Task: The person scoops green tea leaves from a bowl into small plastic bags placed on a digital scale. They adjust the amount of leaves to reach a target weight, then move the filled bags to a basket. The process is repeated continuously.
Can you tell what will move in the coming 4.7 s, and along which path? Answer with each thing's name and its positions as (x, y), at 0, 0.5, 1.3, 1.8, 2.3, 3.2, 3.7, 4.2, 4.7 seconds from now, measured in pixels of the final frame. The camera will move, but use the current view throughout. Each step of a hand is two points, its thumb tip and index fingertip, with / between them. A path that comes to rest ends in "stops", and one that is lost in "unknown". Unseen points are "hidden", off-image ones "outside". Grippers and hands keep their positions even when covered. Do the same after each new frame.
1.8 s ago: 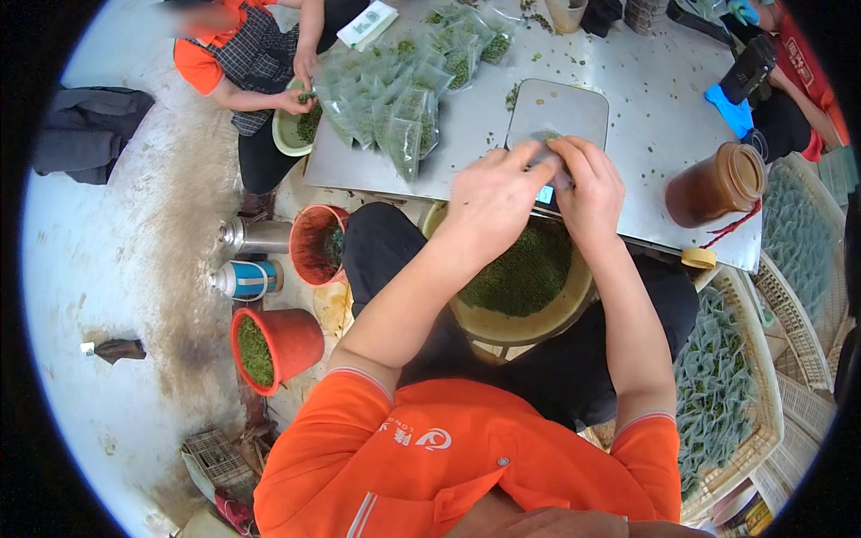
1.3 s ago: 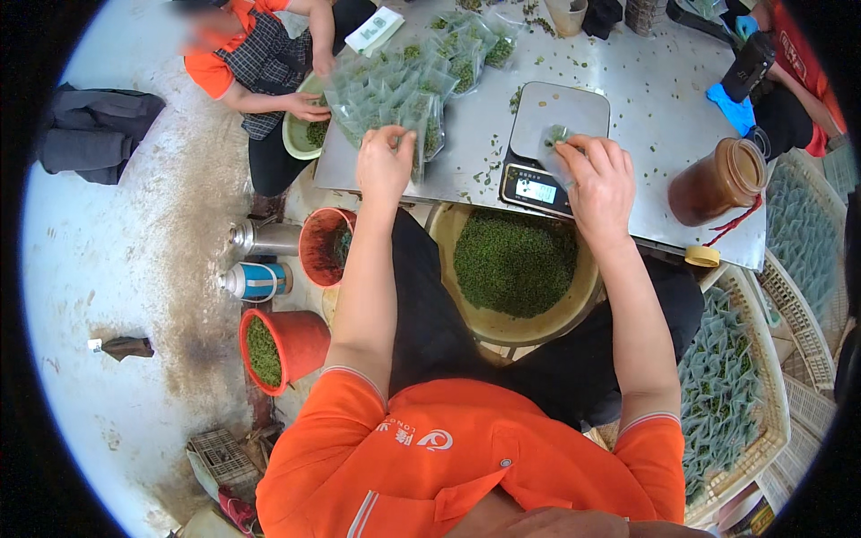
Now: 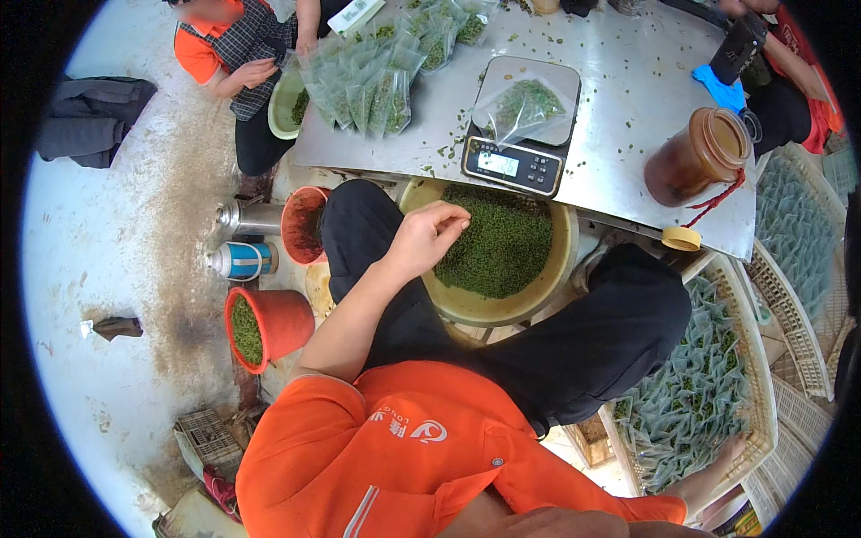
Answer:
small clear plastic bag of tea leaves: (522, 109) (522, 109) (515, 117) (502, 132) (505, 134) (497, 135) (515, 142) (477, 146) (482, 136)
left hand: (464, 224)/(465, 217) (489, 161)/(479, 146) (500, 150)/(507, 129) (470, 164)/(490, 142) (482, 162)/(505, 141) (488, 183)/(499, 138) (485, 170)/(506, 138) (485, 185)/(493, 161) (476, 171)/(489, 146)
right hand: (742, 431)/(747, 427) (741, 396)/(756, 393) (515, 158)/(517, 149) (506, 151)/(508, 119) (514, 149)/(510, 117) (511, 152)/(507, 118) (507, 158)/(515, 114) (485, 144)/(484, 129) (498, 183)/(517, 129)

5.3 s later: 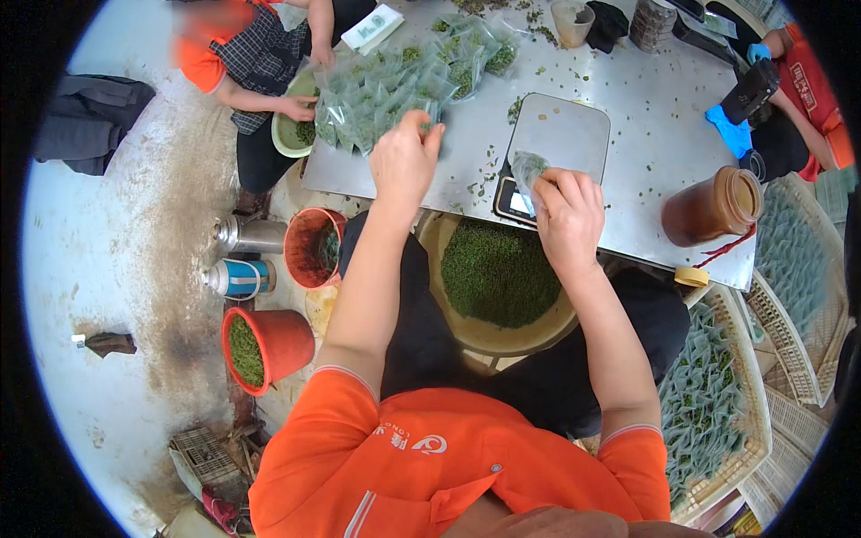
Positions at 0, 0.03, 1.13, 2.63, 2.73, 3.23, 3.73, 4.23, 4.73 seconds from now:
small clear plastic bag of tea leaves: (530, 175) (528, 174) (742, 471) hidden hidden hidden hidden hidden hidden
small clear plastic bag of tea leaves: (420, 116) (420, 114) (560, 136) (560, 136) (560, 136) (557, 135) (557, 138) (542, 147) (519, 168)
left hand: (447, 136)/(436, 132) (438, 127)/(424, 126) (472, 240)/(472, 224) (494, 291)/(501, 283) (488, 289)/(495, 280) (530, 173)/(528, 152) (500, 224)/(503, 207) (512, 182)/(527, 158) (502, 197)/(528, 172)
right hand: (538, 193)/(538, 188) (537, 193)/(537, 188) (752, 468)/(750, 474) (543, 190)/(560, 176) (537, 175)/(552, 167) (554, 166)/(560, 166) (591, 162)/(595, 159) (540, 184)/(544, 174) (531, 190)/(534, 158)

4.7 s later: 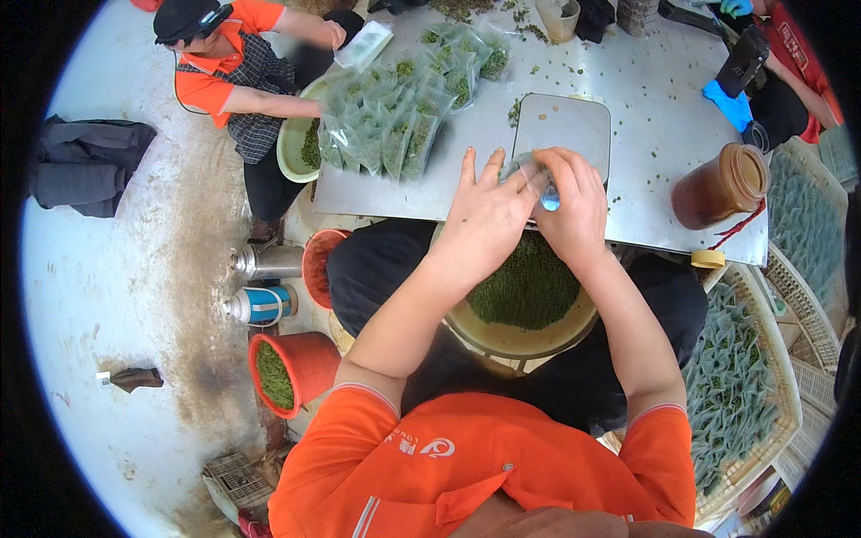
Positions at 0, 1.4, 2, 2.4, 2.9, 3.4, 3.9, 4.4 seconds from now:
small clear plastic bag of tea leaves: (529, 172) (783, 428) hidden hidden hidden hidden hidden hidden
small clear plastic bag of tea leaves: (421, 139) (421, 139) (421, 139) (421, 139) (421, 139) (569, 150) stops
left hand: (515, 202)/(538, 175) (491, 232)/(496, 218) (541, 288)/(543, 278) (526, 320)/(507, 313) (526, 307)/(525, 299) (537, 175)/(528, 154) (505, 251)/(506, 242) (514, 226)/(519, 211)
right hand: (543, 192)/(542, 161) (783, 430)/(786, 429) (754, 404)/(764, 389) (754, 346)/(761, 336) (624, 191)/(623, 183) (616, 187)/(615, 179) (617, 188)/(616, 180) (595, 192)/(593, 171)

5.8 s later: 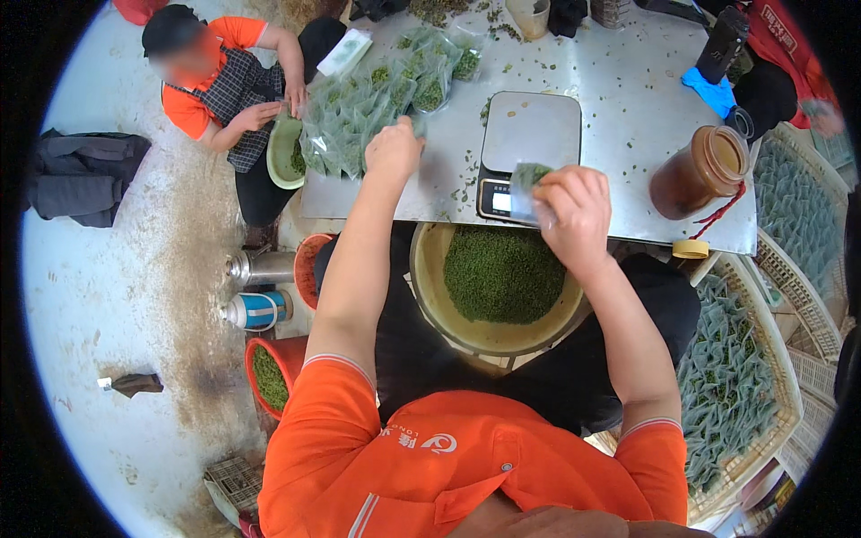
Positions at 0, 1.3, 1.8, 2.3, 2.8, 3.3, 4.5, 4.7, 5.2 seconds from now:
small clear plastic bag of tea leaves: (531, 187) (712, 483) hidden hidden hidden hidden hidden hidden hidden
small clear plastic bag of tea leaves: (410, 128) (535, 142) stops
small clump of green tea leaves: hidden hidden hidden (523, 167) (523, 167) (508, 185) (507, 179) (507, 178) (499, 183)
left hand: (422, 140)/(406, 132) (510, 327)/(515, 319) (508, 341)/(512, 331) (535, 317)/(518, 310) (514, 267)/(513, 242) (509, 201)/(502, 189) (526, 188)/(521, 184) (500, 191)/(499, 184) (484, 207)/(485, 200)
right hand: (541, 201)/(542, 193) (710, 485)/(706, 489) (668, 439)/(672, 443) (699, 387)/(701, 390) (606, 187)/(611, 179) (591, 159)/(593, 151) (590, 164)/(590, 158) stops

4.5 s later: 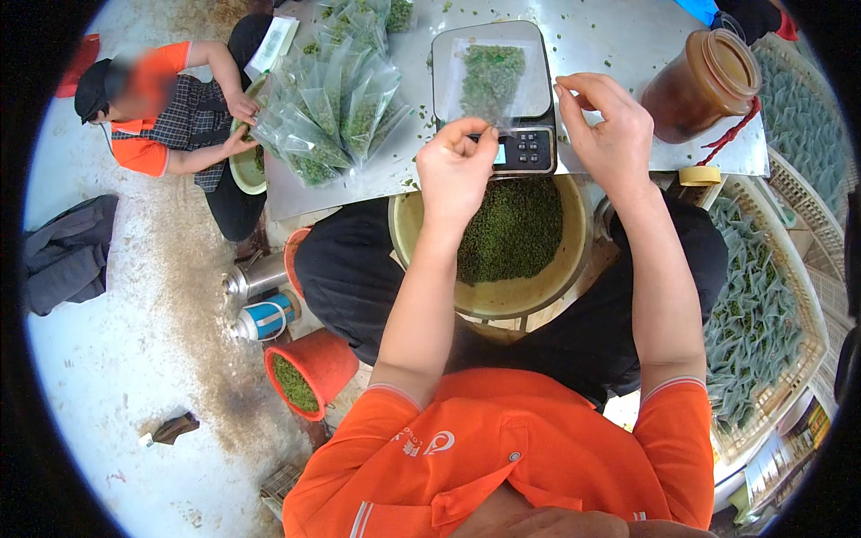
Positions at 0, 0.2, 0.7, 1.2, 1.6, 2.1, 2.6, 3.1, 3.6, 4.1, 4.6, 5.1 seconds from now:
small clump of green tea leaves: (469, 129) (469, 128) (460, 137) (490, 230) hidden hidden hidden hidden hidden hidden hidden hidden
pinch of green tea leaves: hidden hidden hidden hidden hidden hidden hidden hidden hidden (490, 256) (481, 120) (481, 120)
left hand: (493, 135)/(488, 131) (463, 145)/(461, 137) (448, 168)/(448, 160) (476, 245)/(478, 230) (400, 176)/(402, 164) (496, 203)/(495, 191) (469, 137)/(469, 134) (475, 126)/(469, 114) (533, 262)/(542, 246) (482, 256)/(489, 245) (460, 166)/(467, 147) (492, 222)/(496, 189)

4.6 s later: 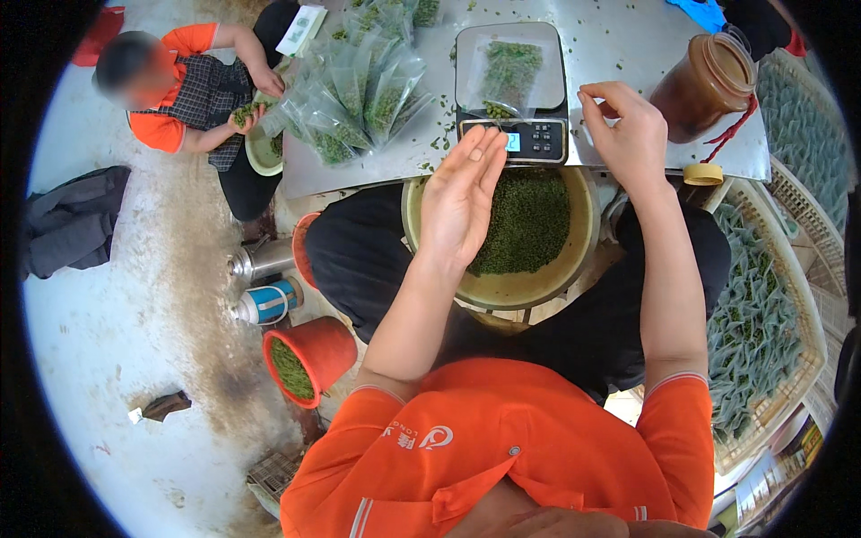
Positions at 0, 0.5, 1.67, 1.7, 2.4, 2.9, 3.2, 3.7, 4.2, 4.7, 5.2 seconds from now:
small clear plastic bag of tea leaves: (510, 74) (510, 74) (510, 74) (510, 74) (510, 74) (501, 108) (495, 112) (490, 126) (491, 120) (499, 120) (503, 118)
pinch of green tea leaves: hidden hidden (488, 172) (485, 152) hidden hidden hidden hidden hidden hidden hidden
left hand: (478, 149)/(485, 134) (505, 206)/(510, 175) (481, 184)/(489, 170) (479, 164)/(486, 150) (492, 185)/(490, 148) (488, 133)/(503, 103) (482, 160)/(480, 122) (475, 165)/(467, 151) (477, 199)/(470, 177) (480, 173)/(475, 141) (493, 150)/(507, 113)
right hand: (586, 99)/(585, 95) (582, 100)/(582, 95) (577, 100)/(575, 96) (578, 100)/(577, 96) (564, 111)/(559, 95) (518, 135)/(519, 102) (523, 123)/(506, 85) (516, 131)/(502, 96) (504, 137)/(494, 120) (506, 135)/(509, 104) (525, 127)/(514, 90)

